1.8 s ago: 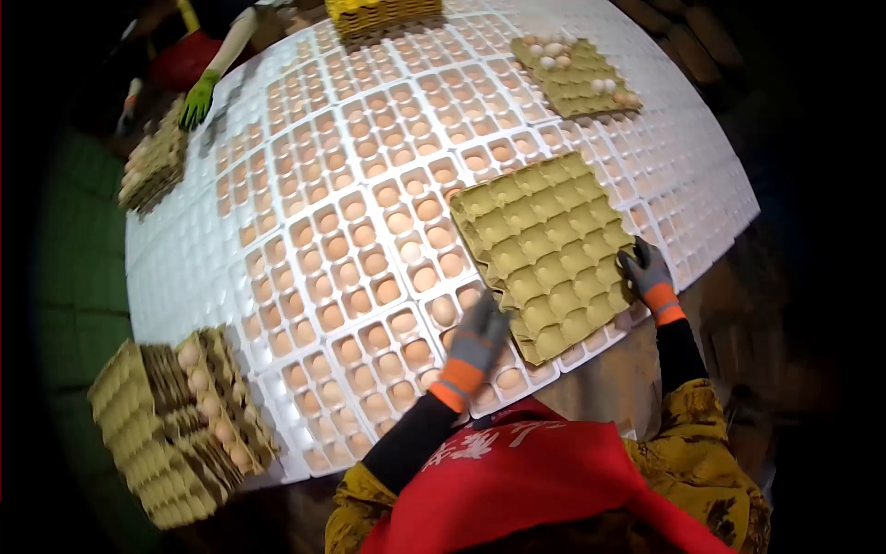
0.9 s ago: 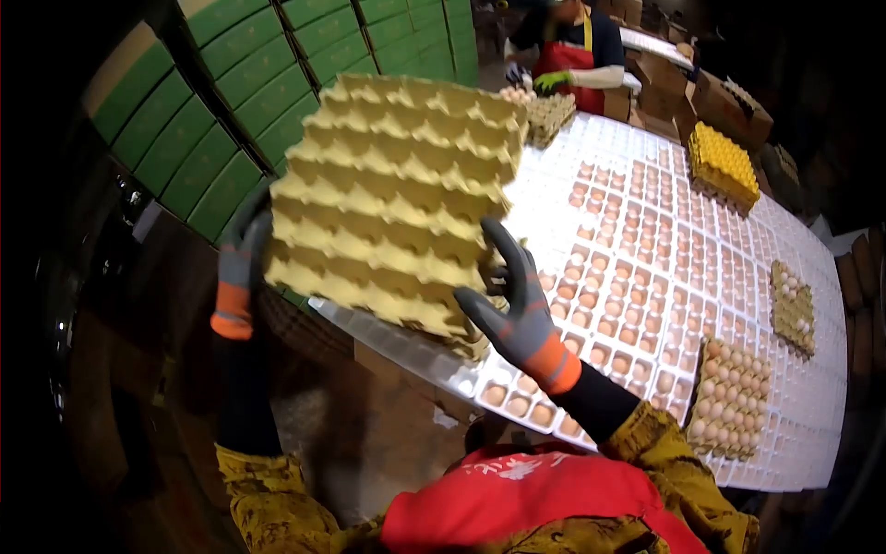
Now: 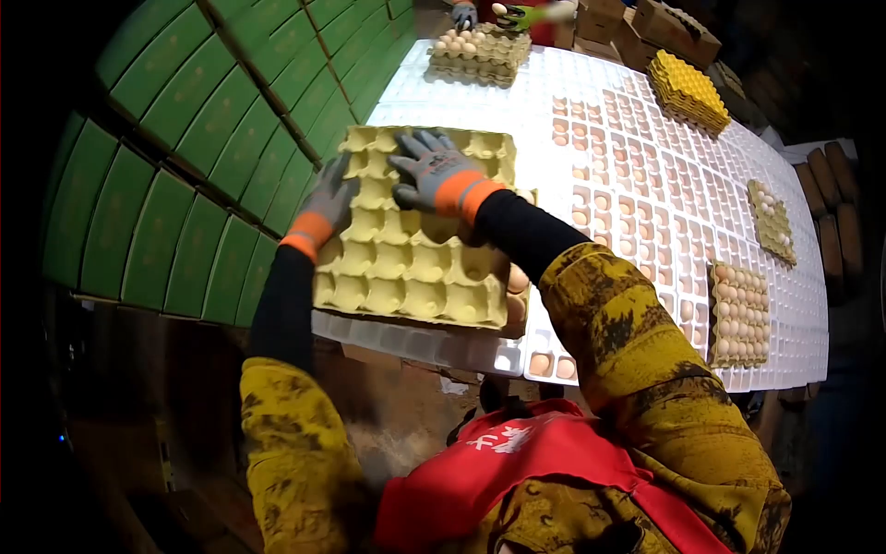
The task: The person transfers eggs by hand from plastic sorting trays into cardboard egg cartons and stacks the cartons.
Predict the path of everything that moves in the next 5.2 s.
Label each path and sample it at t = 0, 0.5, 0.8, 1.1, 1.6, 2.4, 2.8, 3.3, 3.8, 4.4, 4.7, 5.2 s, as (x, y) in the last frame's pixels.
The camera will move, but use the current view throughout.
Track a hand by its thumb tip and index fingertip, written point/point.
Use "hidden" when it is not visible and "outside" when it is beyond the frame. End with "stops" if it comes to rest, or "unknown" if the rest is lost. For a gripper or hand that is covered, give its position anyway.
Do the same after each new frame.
empty cardboard egg tray: (418, 224) (429, 216) (462, 194) (501, 194) (579, 192) (724, 201) stops
stack of empty cardboard egg trays: (418, 241) (414, 226) (437, 201) (470, 204) (548, 199) (714, 211) stops
stack of egg-filled cardboard trays: (515, 284) (515, 284) (515, 284) (515, 284) (515, 284) (515, 284) (515, 284) (463, 255) (509, 249) (648, 295) (640, 295) (634, 294)
left hand: (352, 180)/(345, 155) (346, 254)/(365, 251) (401, 275)/(413, 271) (414, 312)/(423, 301) (488, 270)/(497, 260) (665, 256)/(658, 246) (335, 241)/(342, 237) (382, 244)/(402, 242) (400, 240)/(421, 235) (591, 284)/(598, 281) (563, 284)/(567, 286) (574, 297)/(571, 281)
right hand: (396, 194)/(393, 157) (504, 277)/(520, 245) (590, 277)/(567, 239) (603, 267)/(592, 233) (649, 283)/(644, 253) (775, 250)/(778, 241) (576, 263)/(563, 255) (540, 253)/(532, 247) (592, 264)/(573, 259) (703, 308)/(703, 294) (693, 311)/(698, 302) (703, 311)/(708, 309)

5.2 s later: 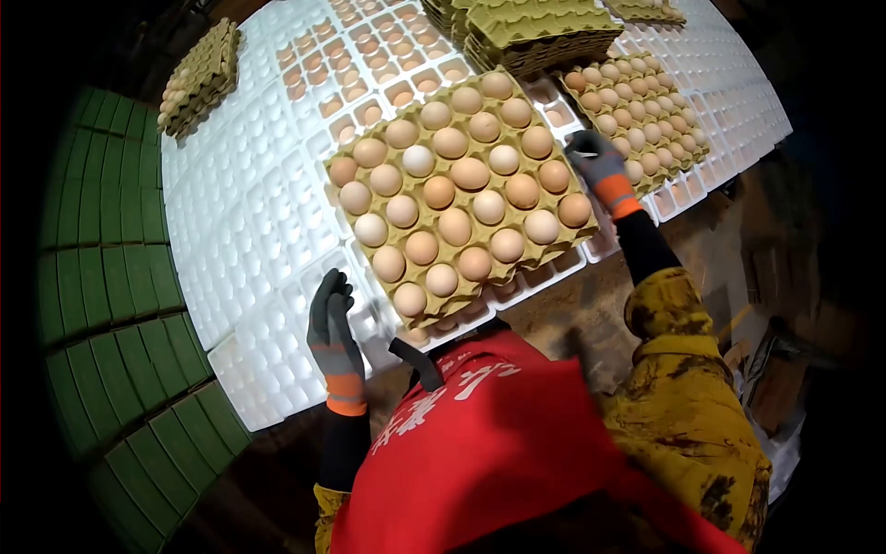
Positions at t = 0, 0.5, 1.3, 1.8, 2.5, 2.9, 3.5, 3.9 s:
handful of brown eggs: hidden (401, 302) (376, 302) (361, 265) (242, 410) (242, 393) (283, 298) (267, 319)
handful of brown eggs: hidden (479, 261) (513, 223) (438, 235) (346, 369) (345, 360) (331, 273) (342, 271)
left hand: (339, 300)/(335, 275) (402, 323)/(386, 293) (384, 317)/(358, 270) (396, 289)/(367, 250) (236, 407)/(233, 401) (231, 393)/(229, 384) (287, 315)/(272, 295) (256, 316)/(247, 303)
right hand: (571, 147)/(578, 140) (484, 284)/(464, 249) (497, 233)/(474, 192) (436, 248)/(418, 237) (315, 389)/(317, 367) (311, 381)/(315, 356) (304, 292)/(303, 267) (332, 253)/(321, 233)

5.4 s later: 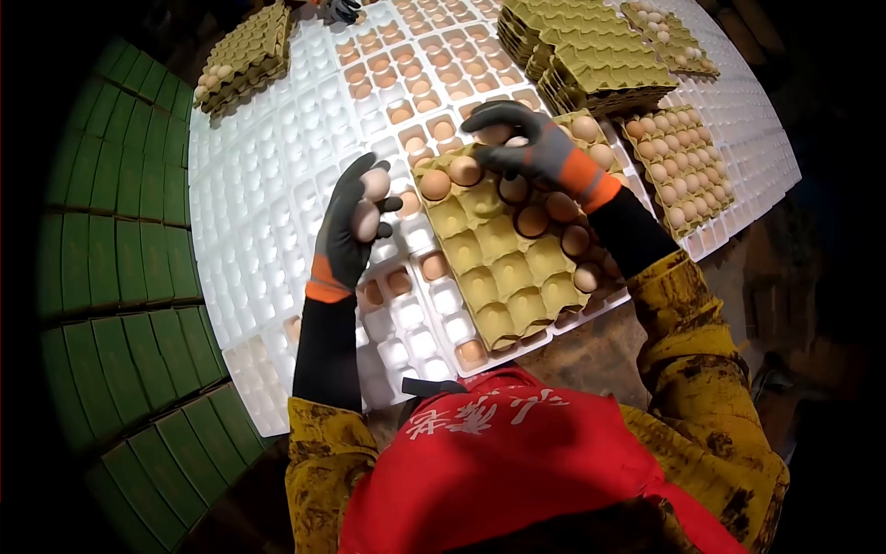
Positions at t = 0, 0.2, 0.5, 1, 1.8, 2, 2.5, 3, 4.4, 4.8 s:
handful of brown eggs: (370, 202) (411, 179) (324, 253) (324, 348) (317, 350) stops
handful of brown eggs: (503, 137) (467, 165) (468, 214) (383, 322) stops
handful of brown eggs: hidden hidden hidden hidden hidden hidden (676, 235) (664, 243) (556, 312) (391, 360)
handful of brown eggs: hidden hidden hidden hidden hidden hidden (601, 281) (581, 240) (422, 327) (312, 418)
stained brown egg: hidden hidden hidden hidden hidden hidden hidden hidden (437, 290) (309, 400)
left hand: (373, 185)/(380, 159) (439, 200)/(425, 171) (339, 271)/(322, 243) (341, 361)/(329, 337) (386, 405)/(386, 392) (469, 417)/(473, 407) (597, 312)/(602, 271) (591, 260)/(587, 226) (419, 310)/(424, 291) (306, 409)/(311, 399)
right hand: (487, 160)/(468, 125) (469, 175)/(462, 161) (432, 255)/(440, 207) (387, 326)/(384, 301) (440, 371)/(417, 348) (607, 301)/(602, 269) (696, 256)/(685, 224) (682, 253)/(669, 228) (561, 341)/(544, 297) (382, 383)/(377, 357)

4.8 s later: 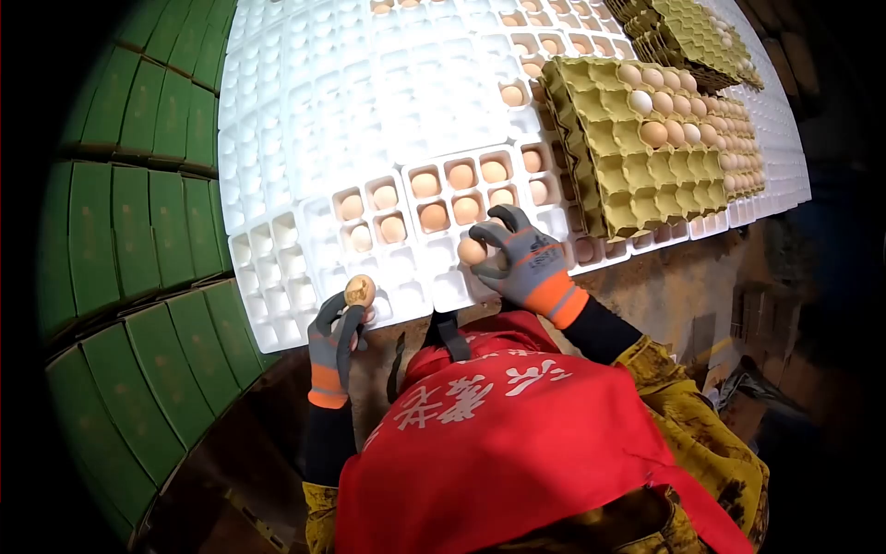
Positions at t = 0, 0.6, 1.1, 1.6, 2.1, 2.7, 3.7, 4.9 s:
handful of brown eggs: (360, 317) (353, 309) (427, 278) hidden hidden hidden hidden hidden
stained brown egg: (360, 291) (377, 282) (481, 247) (682, 233) (734, 112) (745, 70) hidden hidden
pair of pale brown eggs: hidden hidden hidden hidden hidden hidden (758, 75) (809, 172)
left hand: (356, 302)/(359, 292) (370, 297)/(370, 284) (442, 282)/(440, 252) (424, 257)/(414, 234) unknown
right hand: (481, 266)/(484, 232) (532, 219)/(522, 191) (476, 260)/(478, 231) (688, 243)/(685, 206) unknown

